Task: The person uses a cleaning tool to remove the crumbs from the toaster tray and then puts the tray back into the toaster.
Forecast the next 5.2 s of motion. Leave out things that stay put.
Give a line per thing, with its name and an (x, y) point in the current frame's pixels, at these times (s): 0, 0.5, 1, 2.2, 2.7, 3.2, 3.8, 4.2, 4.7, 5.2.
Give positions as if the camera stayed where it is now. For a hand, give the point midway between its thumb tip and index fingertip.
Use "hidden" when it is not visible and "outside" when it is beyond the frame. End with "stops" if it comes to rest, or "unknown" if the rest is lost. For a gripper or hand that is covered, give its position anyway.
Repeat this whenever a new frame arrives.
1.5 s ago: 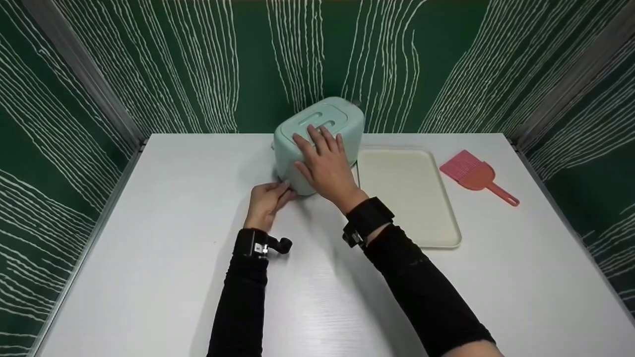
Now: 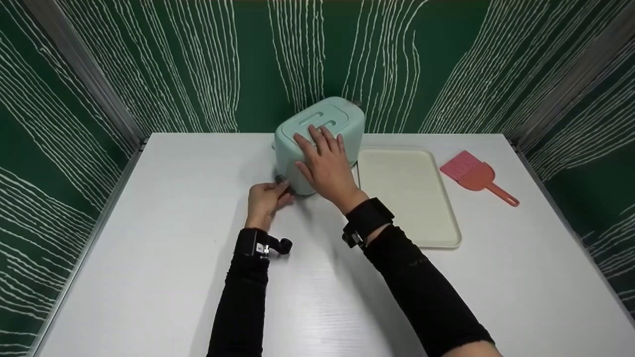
left hand: (299, 183) (298, 184) (291, 180) (290, 186) (289, 187) (290, 188) (290, 188) (288, 188) (288, 190) (286, 194)

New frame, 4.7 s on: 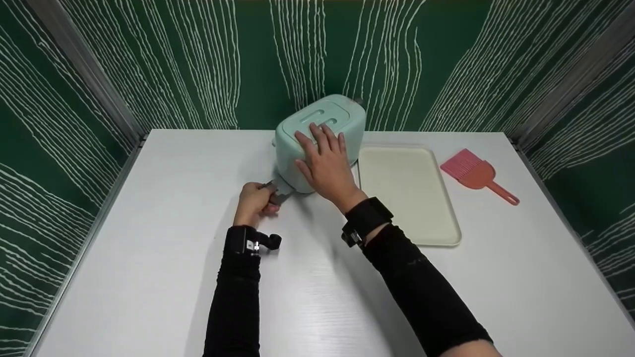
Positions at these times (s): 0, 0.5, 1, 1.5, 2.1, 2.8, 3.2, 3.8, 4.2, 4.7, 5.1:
metal toaster crumb tray: (281, 189) (280, 189) (278, 190) (277, 191) (274, 192) (272, 193) (271, 194) (269, 195) (267, 197) stops
left hand: (288, 188) (286, 191) (283, 192) (282, 193) (277, 195) (273, 198) (271, 200) (266, 203) (264, 204) (263, 206) (260, 208)

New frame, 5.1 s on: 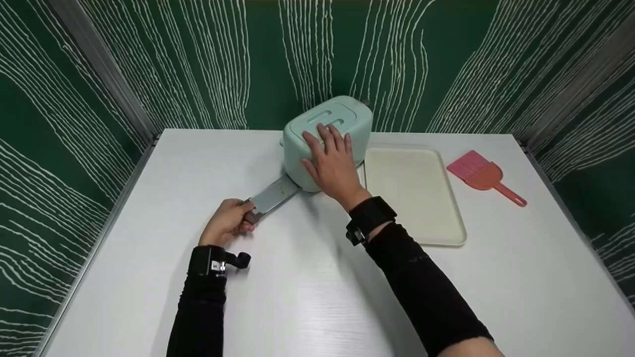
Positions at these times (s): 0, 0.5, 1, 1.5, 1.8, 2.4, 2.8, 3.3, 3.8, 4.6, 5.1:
metal toaster crumb tray: (272, 197) (270, 198) (270, 200) (269, 201) (271, 201) (275, 200) (280, 199) (291, 196) (305, 193) (321, 188) (336, 186)
left hand: (267, 206) (264, 208) (261, 210) (261, 211) (262, 211) (267, 209) (270, 208) (281, 206) (293, 202) (310, 196) (324, 194)

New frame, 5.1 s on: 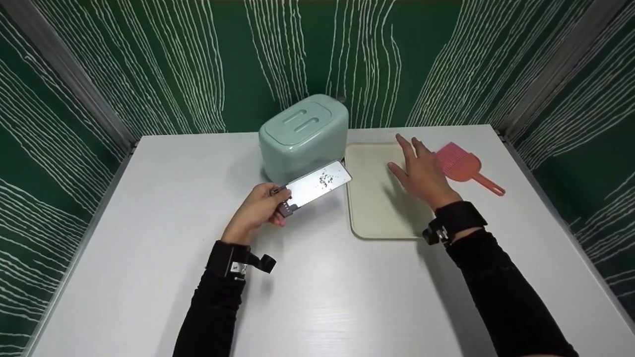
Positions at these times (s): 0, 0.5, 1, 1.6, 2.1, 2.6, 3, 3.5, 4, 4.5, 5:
metal toaster crumb tray: (314, 185) (327, 185) (337, 185) (345, 185) (350, 185) (352, 186) (352, 186) (352, 187) (352, 188) (355, 187) (358, 182)
pink and orange hand brush: (462, 166) (462, 166) (462, 166) (464, 165) (465, 167) (465, 170) (468, 174) (473, 172) (465, 170) (465, 157) (466, 152)
left hand: (302, 194) (316, 192) (326, 192) (334, 192) (340, 192) (341, 193) (341, 192) (341, 193) (342, 194) (345, 192) (348, 187)
right hand: (406, 148) (443, 157) (478, 164) (489, 180) (491, 185) (486, 187) (486, 190) (488, 190) (481, 191) (483, 181) (486, 178)

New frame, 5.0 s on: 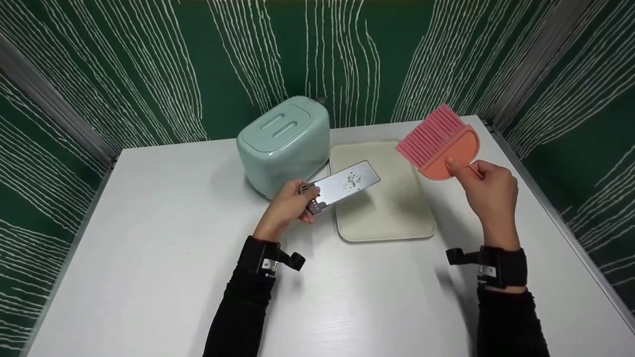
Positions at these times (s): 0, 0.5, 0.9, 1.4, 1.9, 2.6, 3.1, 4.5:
metal toaster crumb tray: (341, 184) (347, 178) (338, 180) (328, 184) (326, 186) (331, 186) (336, 184) (341, 181)
pink and orange hand brush: (446, 150) (421, 154) (396, 161) (373, 171) (370, 170) (373, 170) (381, 171) (385, 173)
left hand: (331, 190) (336, 183) (337, 180) (340, 180) (342, 179) (340, 181) (340, 182) (346, 182)
right hand: (471, 173) (451, 177) (428, 181) (409, 185) (404, 182) (406, 183) (413, 184) (416, 187)

